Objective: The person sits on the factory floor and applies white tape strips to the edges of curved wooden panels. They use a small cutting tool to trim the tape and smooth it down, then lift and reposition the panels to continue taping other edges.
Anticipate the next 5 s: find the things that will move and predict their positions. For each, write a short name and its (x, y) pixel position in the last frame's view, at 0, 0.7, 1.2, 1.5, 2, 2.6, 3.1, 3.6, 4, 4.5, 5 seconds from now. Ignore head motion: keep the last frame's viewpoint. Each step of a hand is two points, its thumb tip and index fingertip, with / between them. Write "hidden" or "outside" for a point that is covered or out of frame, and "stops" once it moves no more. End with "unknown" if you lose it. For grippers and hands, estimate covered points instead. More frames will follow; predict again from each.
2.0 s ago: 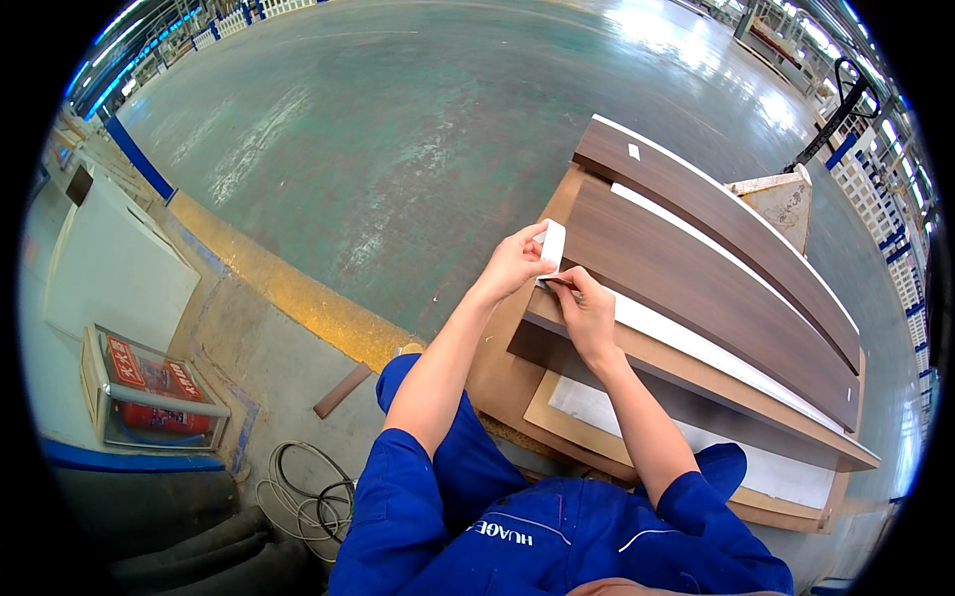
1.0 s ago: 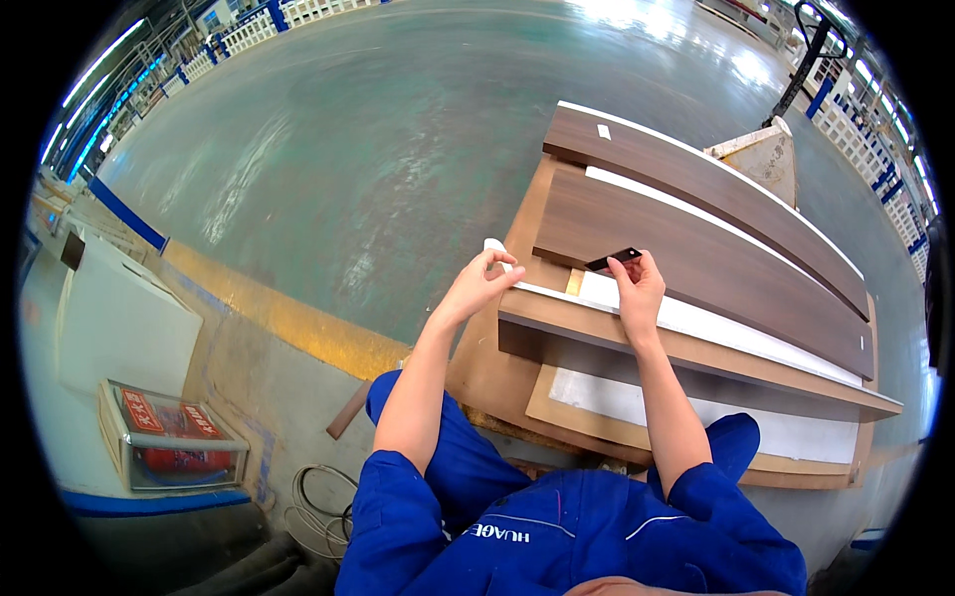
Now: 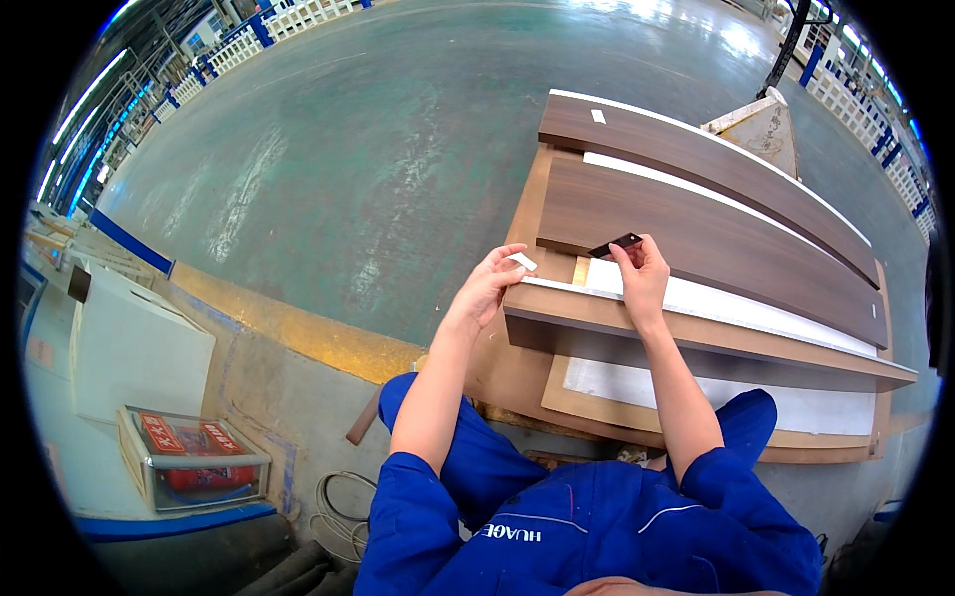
white tape strip: (522, 262) (502, 229) (511, 233) (511, 233) (511, 232) (504, 232) (497, 229) (514, 260) (509, 269) (506, 251) (499, 228)
left hand: (524, 267)/(524, 247) (527, 284)/(523, 237) (528, 284)/(525, 239) (532, 285)/(528, 240) (524, 285)/(530, 245) (523, 284)/(521, 233) (523, 284)/(511, 229) (502, 266)/(502, 246) (500, 270)/(499, 254) (519, 271)/(498, 237) (526, 282)/(516, 231)

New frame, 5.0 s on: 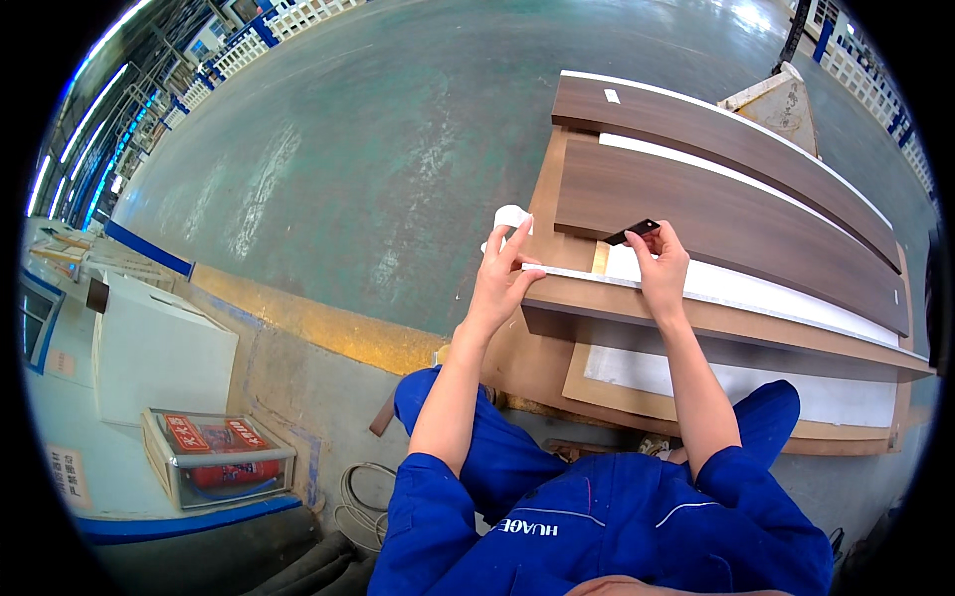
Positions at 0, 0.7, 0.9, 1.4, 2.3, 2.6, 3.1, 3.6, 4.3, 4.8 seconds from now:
white tape strip: (510, 218) (516, 221) (519, 220) (522, 216) (503, 232) (480, 246) (481, 227) (490, 226) (477, 224) (486, 231)
black cutting blade: (631, 232) (634, 233) (641, 231) (802, 265) (783, 260) (787, 259) (833, 303) (794, 474) (774, 484) (712, 506)
wide brown wooden panel: (721, 338) (720, 338) (716, 338) (728, 343) (717, 332) (754, 338) (770, 339) (775, 340) (789, 334) (783, 341)
roll of masking tape: hidden hidden hidden hidden (792, 407) (792, 407) (792, 407) (792, 407) (774, 472) (740, 536)
left hand: (541, 272)/(529, 219) (546, 270)/(530, 216) (540, 264)/(525, 214) (547, 272)/(539, 222) (498, 249)/(495, 225) (468, 242)/(474, 233) (462, 227)/(475, 216) (473, 231)/(477, 217) (439, 222)/(471, 207) (447, 233)/(476, 218)
right hand: (632, 232)/(638, 235) (631, 233)/(638, 236) (634, 231)/(640, 234) (799, 263)/(801, 262) (765, 253)/(767, 258) (757, 250)/(762, 260) (793, 283)/(794, 285) (782, 467)/(785, 465) (747, 480)/(751, 480) (698, 496)/(698, 499)

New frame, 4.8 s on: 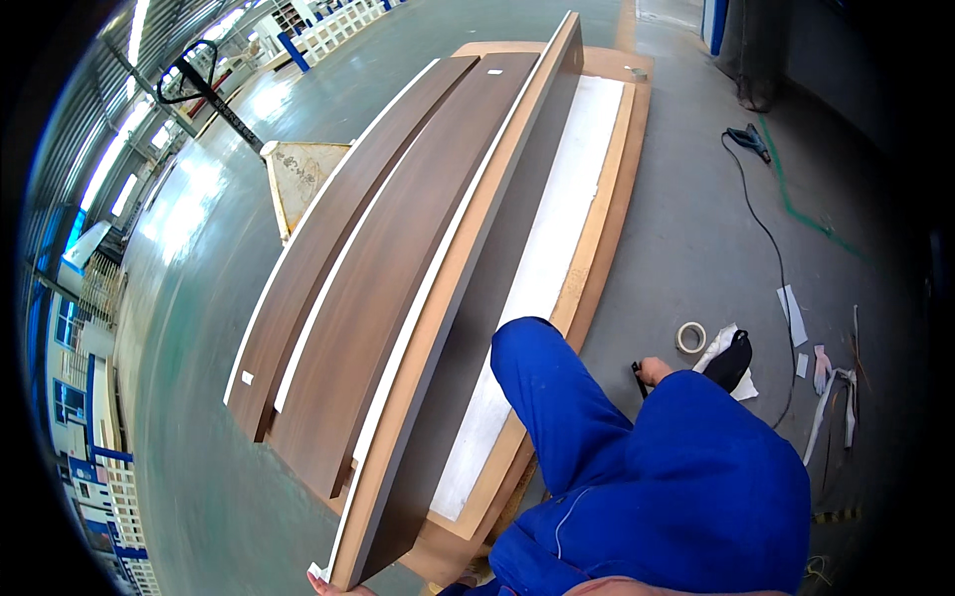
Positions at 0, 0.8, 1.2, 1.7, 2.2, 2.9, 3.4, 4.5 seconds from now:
white tape strip: (316, 571) (316, 572) (320, 580) (320, 570) outside (331, 564) (326, 558) (351, 549)
black cutting blade: (640, 380) (644, 367) (692, 333) (692, 333) hidden hidden hidden hidden
wide brown wooden panel: (475, 291) (470, 288) (466, 292) (472, 283) (454, 364) (450, 355) (445, 351) (499, 316)
left hand: outside/(307, 571) outside/(307, 570) outside/(307, 584) outside/(310, 574) outside (332, 585)/(338, 557) (329, 577)/(327, 558) (332, 579)/(343, 557)
right hand: (637, 374)/(641, 371) (648, 360)/(649, 363) (650, 363)/(644, 371) (521, 283)/(520, 279) (494, 265)/(500, 266) (463, 220)/(478, 234) (437, 235)/(466, 235) (500, 258)/(508, 263)

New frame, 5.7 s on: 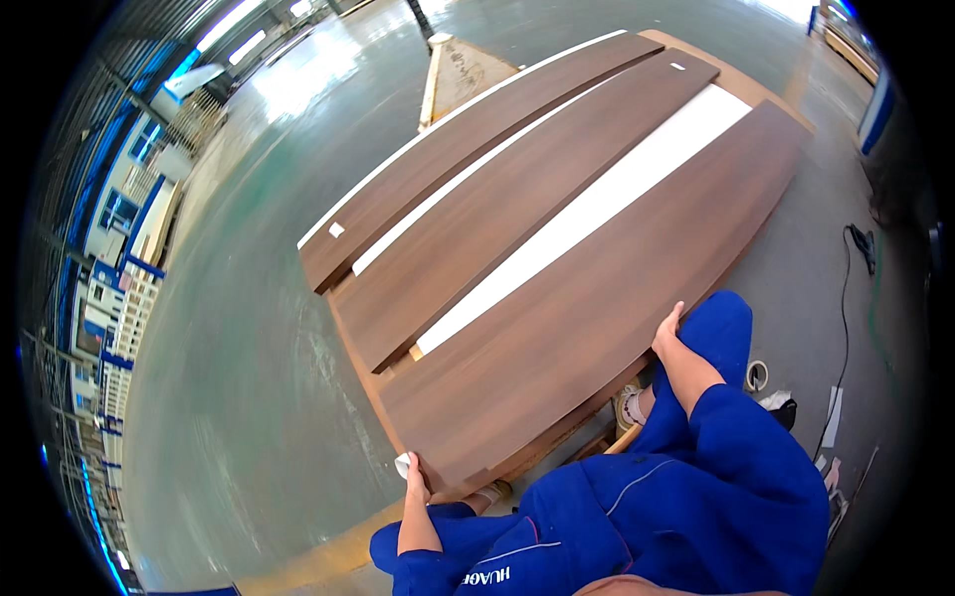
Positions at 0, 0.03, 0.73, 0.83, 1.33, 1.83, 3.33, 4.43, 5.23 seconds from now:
white tape strip: (403, 465) (403, 463) (402, 463) (408, 456) (407, 460) (360, 464) (503, 410) (653, 416) (558, 383)
wide brown wooden panel: (612, 305) (612, 306) (605, 310) (608, 311) (607, 310) (607, 302) (619, 277) stops
left hand: (411, 449)/(427, 447) (412, 449)/(428, 447) (410, 447)/(417, 450) (412, 446)/(419, 452) (414, 444)/(418, 452) (365, 459)/(363, 456) (513, 401)/(501, 399) (607, 419)/(606, 404) (568, 372)/(559, 365)
right hand: (682, 299)/(664, 314) (683, 299)/(665, 313) (681, 298)/(662, 308) (683, 297)/(666, 312) (677, 302)/(669, 321) (657, 310)/(649, 322) (653, 392)/(665, 388) (631, 350)/(616, 378) (628, 351)/(621, 345)

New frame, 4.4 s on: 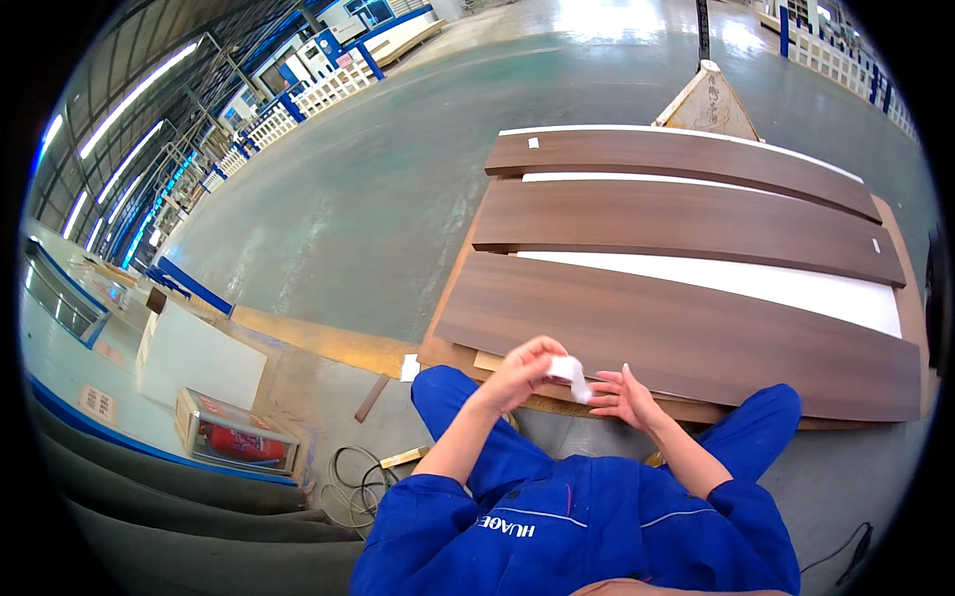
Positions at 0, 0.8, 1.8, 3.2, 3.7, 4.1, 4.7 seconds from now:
white tape strip: (569, 372) (553, 321) (618, 329) (645, 312) stops
left hand: (547, 351)/(559, 348) (568, 326)/(569, 320) (592, 323)/(605, 315) (508, 248)/(509, 249) (473, 239)/(470, 239) (469, 223)/(470, 235) (492, 193)/(491, 211)
right hand: (623, 368)/(598, 379) (627, 377)/(629, 372) (654, 345)/(653, 340) (629, 299)/(629, 289) (700, 299)/(703, 296) (583, 278)/(586, 264) (568, 277)/(583, 259)

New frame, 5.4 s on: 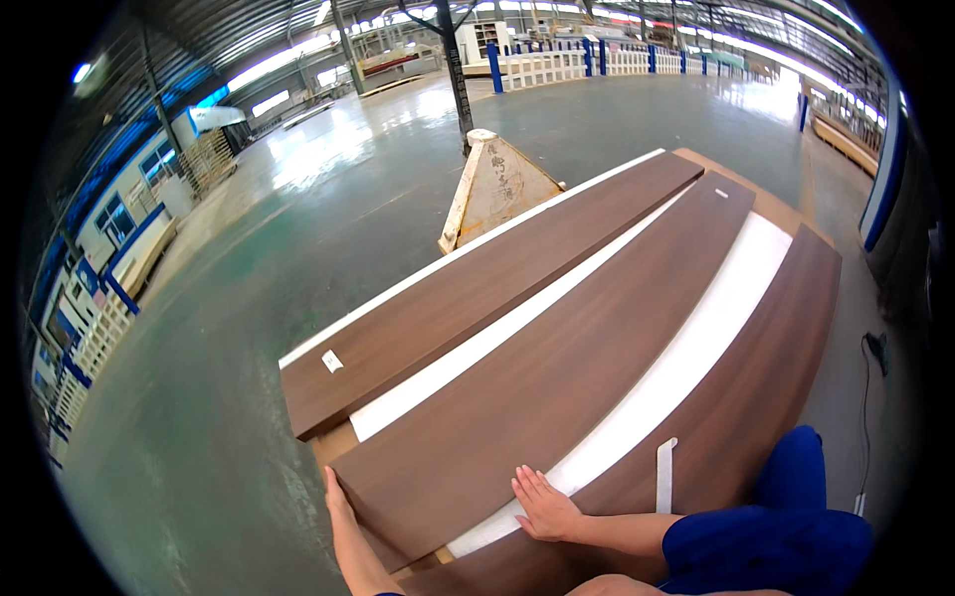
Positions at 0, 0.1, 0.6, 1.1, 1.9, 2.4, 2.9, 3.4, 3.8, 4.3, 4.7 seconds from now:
white tape strip: (664, 477) (664, 477) (664, 477) (664, 477) (664, 477) (664, 477) (664, 477) (664, 477) (664, 477) (664, 477) (666, 450)
brown wooden panel with small label: (575, 355) (575, 352) (577, 356) (574, 360) (572, 375) stops
black waist bag: hidden hidden hidden (816, 554) (816, 554) (802, 556) (864, 417) (751, 417) (724, 454) (710, 475) (697, 474)
left hand: (324, 465)/(339, 472) (324, 467)/(340, 477) (329, 471)/(343, 483) (410, 584)/(403, 581) outside outside outside outside outside outside unknown
right hand: (518, 516)/(518, 481) (518, 516)/(518, 481) (518, 515)/(520, 480) (512, 521)/(512, 487) outside (764, 581)/(760, 584) (875, 392)/(868, 403) (774, 374)/(776, 389) (727, 465)/(736, 481) (702, 497)/(711, 518) (641, 465)/(639, 466)

